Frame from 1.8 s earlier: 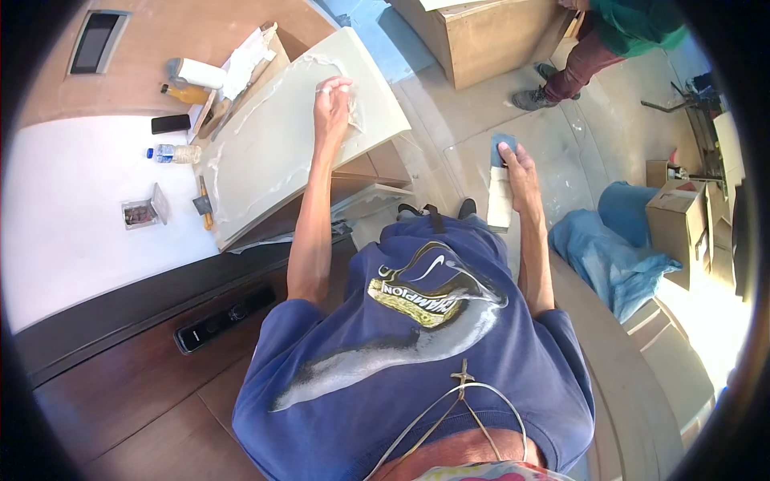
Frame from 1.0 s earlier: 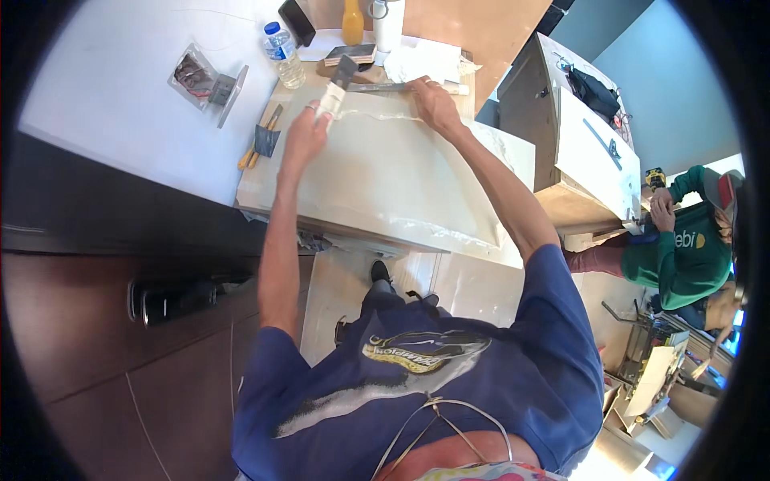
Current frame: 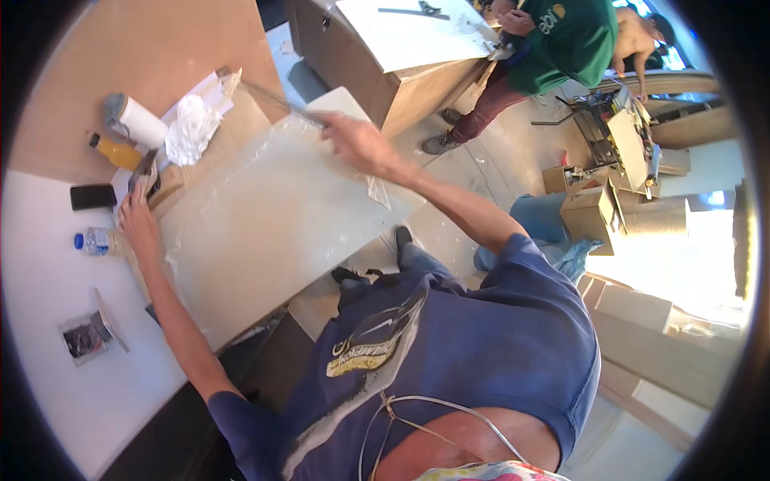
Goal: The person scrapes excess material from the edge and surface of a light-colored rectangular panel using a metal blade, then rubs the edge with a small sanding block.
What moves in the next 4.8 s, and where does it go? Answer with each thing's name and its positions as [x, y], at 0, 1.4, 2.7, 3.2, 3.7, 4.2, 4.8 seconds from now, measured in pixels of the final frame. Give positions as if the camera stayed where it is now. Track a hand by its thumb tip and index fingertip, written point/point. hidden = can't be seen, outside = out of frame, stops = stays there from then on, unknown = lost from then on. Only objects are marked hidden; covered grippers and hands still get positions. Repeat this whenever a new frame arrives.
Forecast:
long metal file with pale handle: [322, 123] [412, 157] [406, 155] [404, 160] [423, 170] [421, 173] [415, 171]
left hand: [141, 205]/[137, 185] [236, 133]/[228, 150] stops
right hand: [334, 137]/[318, 119] [407, 157]/[392, 144] [399, 157]/[383, 142] [409, 169]/[392, 155] [420, 178]/[405, 161] [415, 177]/[401, 163] [412, 176]/[397, 161]

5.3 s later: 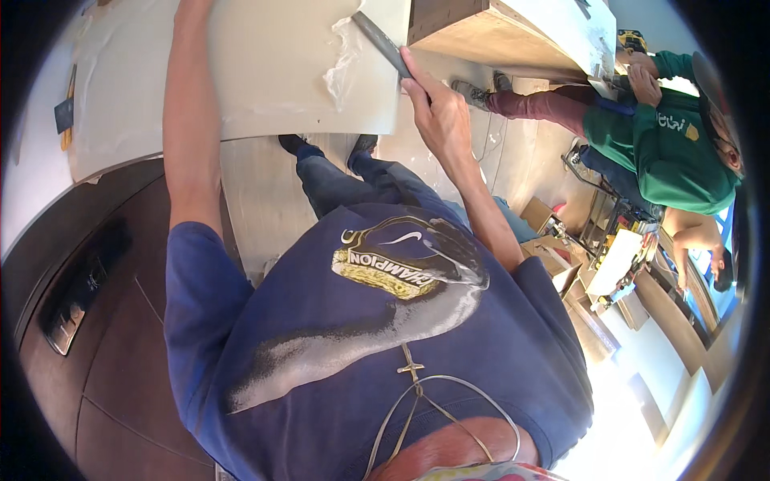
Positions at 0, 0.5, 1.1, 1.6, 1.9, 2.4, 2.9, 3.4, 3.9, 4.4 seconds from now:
long metal file with pale handle: [413, 83] [414, 108] [409, 105] [410, 131] [408, 127] [429, 95] [419, 6] [420, 14] [417, 6] outside
right hand: [408, 92]/[406, 61] [405, 109]/[403, 77] [403, 106]/[402, 78] [406, 131]/[405, 101] [400, 124]/[399, 94] [422, 95]/[421, 66] [414, 3]/outside [416, 12]/outside [412, 7]/outside outside

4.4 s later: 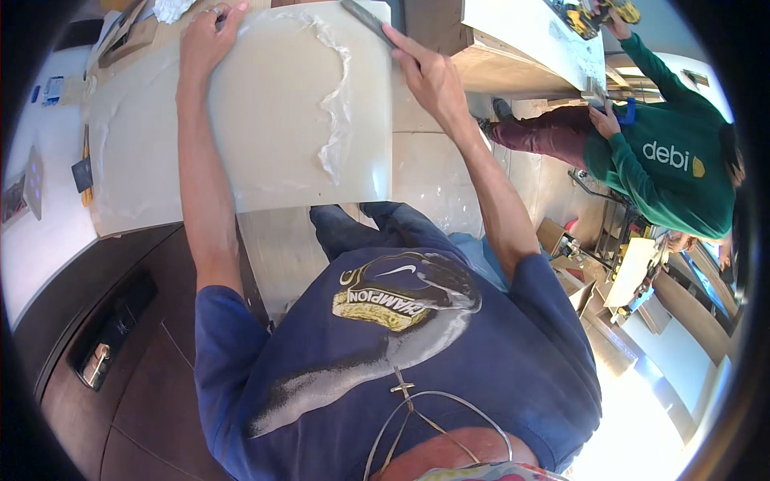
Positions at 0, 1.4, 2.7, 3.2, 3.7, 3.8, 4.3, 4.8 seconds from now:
long metal file with pale handle: [405, 54] [409, 55] [407, 21] [410, 29] [428, 82] [420, 98] [408, 61] [413, 69]
left hand: [235, 11]/[223, 20] [246, 8]/[230, 16] stops
right hand: [400, 53]/[392, 30] [402, 52]/[394, 29] [400, 21]/[390, 1] [397, 23]/[388, 5] [419, 81]/[411, 56] [414, 96]/[405, 69] [403, 63]/[392, 40] [403, 65]/[392, 42]

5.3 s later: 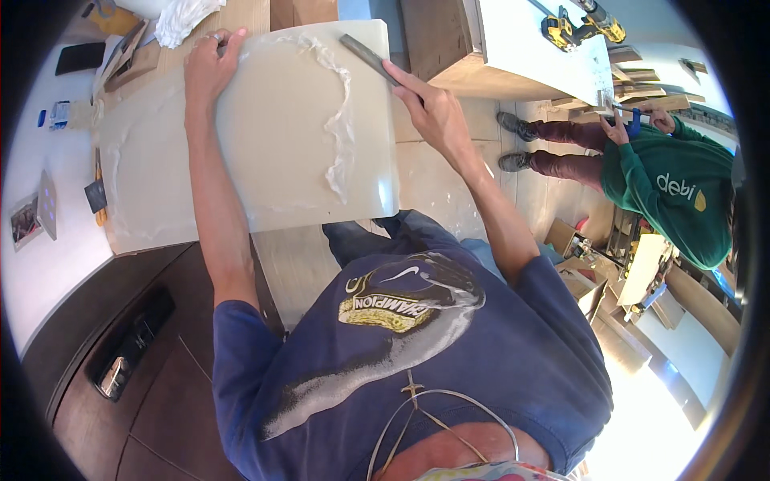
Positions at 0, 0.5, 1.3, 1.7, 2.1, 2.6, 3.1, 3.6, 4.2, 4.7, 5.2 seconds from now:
long metal file with pale handle: [409, 93] [409, 64] [403, 70] [419, 106] [412, 88] [408, 81] [423, 75] [448, 82] [430, 74] [441, 88] [451, 127]
left hand: [243, 30]/[230, 40] [242, 30]/[228, 43] [244, 30]/[231, 41] [242, 29]/[230, 38] [246, 28]/[234, 37] [246, 27]/[234, 40] [253, 25]/[237, 38] [258, 20]/[241, 34] stops
right hand: [401, 88]/[388, 64] [400, 65]/[392, 41] [386, 69]/[397, 38] [415, 102]/[404, 79] [405, 85]/[392, 64] [400, 76]/[386, 55] [416, 76]/[403, 55] [426, 69]/[429, 59] [419, 72]/[427, 79] [416, 73]/[424, 81] [442, 116]/[441, 105]

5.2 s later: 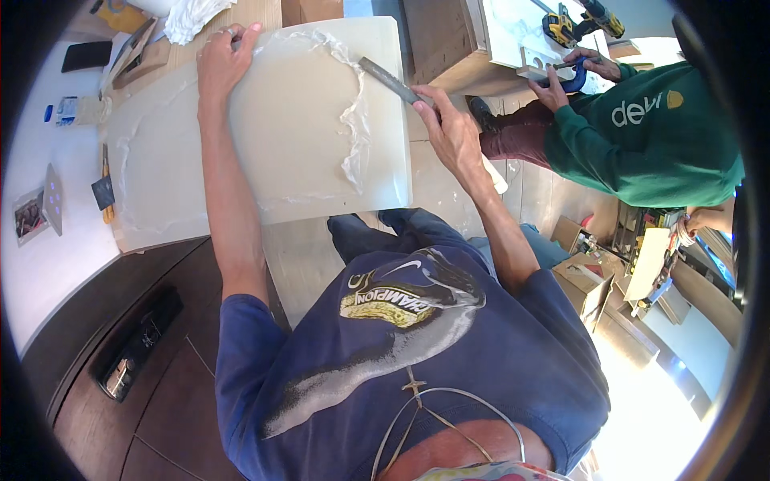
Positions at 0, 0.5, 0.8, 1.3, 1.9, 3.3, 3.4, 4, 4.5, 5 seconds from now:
long metal file with pale handle: [430, 111] [426, 71] [427, 73] [430, 85] [430, 82] [418, 76] [429, 68] [403, 54] [417, 42] [403, 40]
right hand: [419, 100]/[420, 92] [410, 64]/[412, 56] [409, 65]/[411, 57] [411, 74]/[414, 68] [411, 71]/[413, 65] [399, 63]/[411, 49] [410, 56]/[421, 48] [387, 11]/[386, 19] [400, 11]/[400, 19] [391, 18]/[380, 25]

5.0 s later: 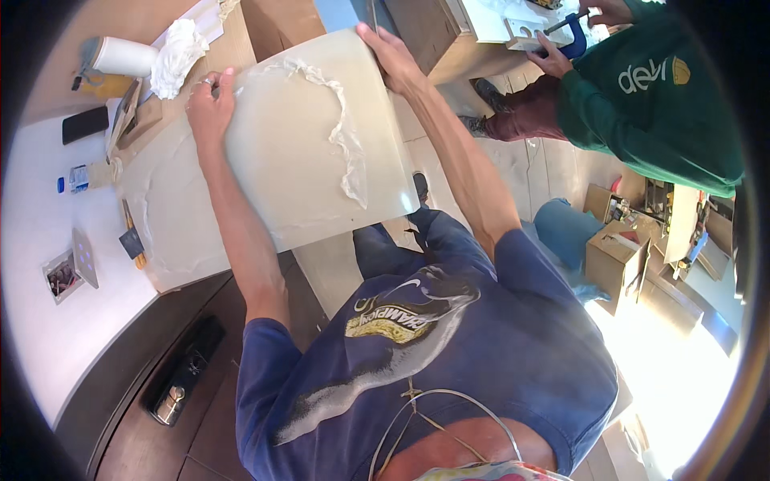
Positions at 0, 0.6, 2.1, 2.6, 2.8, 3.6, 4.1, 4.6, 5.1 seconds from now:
long metal file with pale handle: [379, 42] [409, 84] [420, 114] [416, 120] [409, 100] [400, 94] [413, 141] [404, 131] [390, 94]
left hand: [232, 70]/[224, 83] [233, 69]/[224, 80] [231, 82]/[224, 97] [232, 84]/[225, 99] [233, 83]/[226, 98] [229, 87]/[221, 103] [227, 90]/[220, 105] [231, 81]/[222, 93] [227, 86]/[222, 97]
right hand: [359, 24]/[354, 33] [380, 81]/[390, 81] [409, 103]/[413, 106] [405, 110]/[410, 112] [396, 92]/[402, 93] [379, 85]/[386, 86] [403, 135]/[403, 139] [391, 123]/[396, 122] [375, 88]/[387, 90]

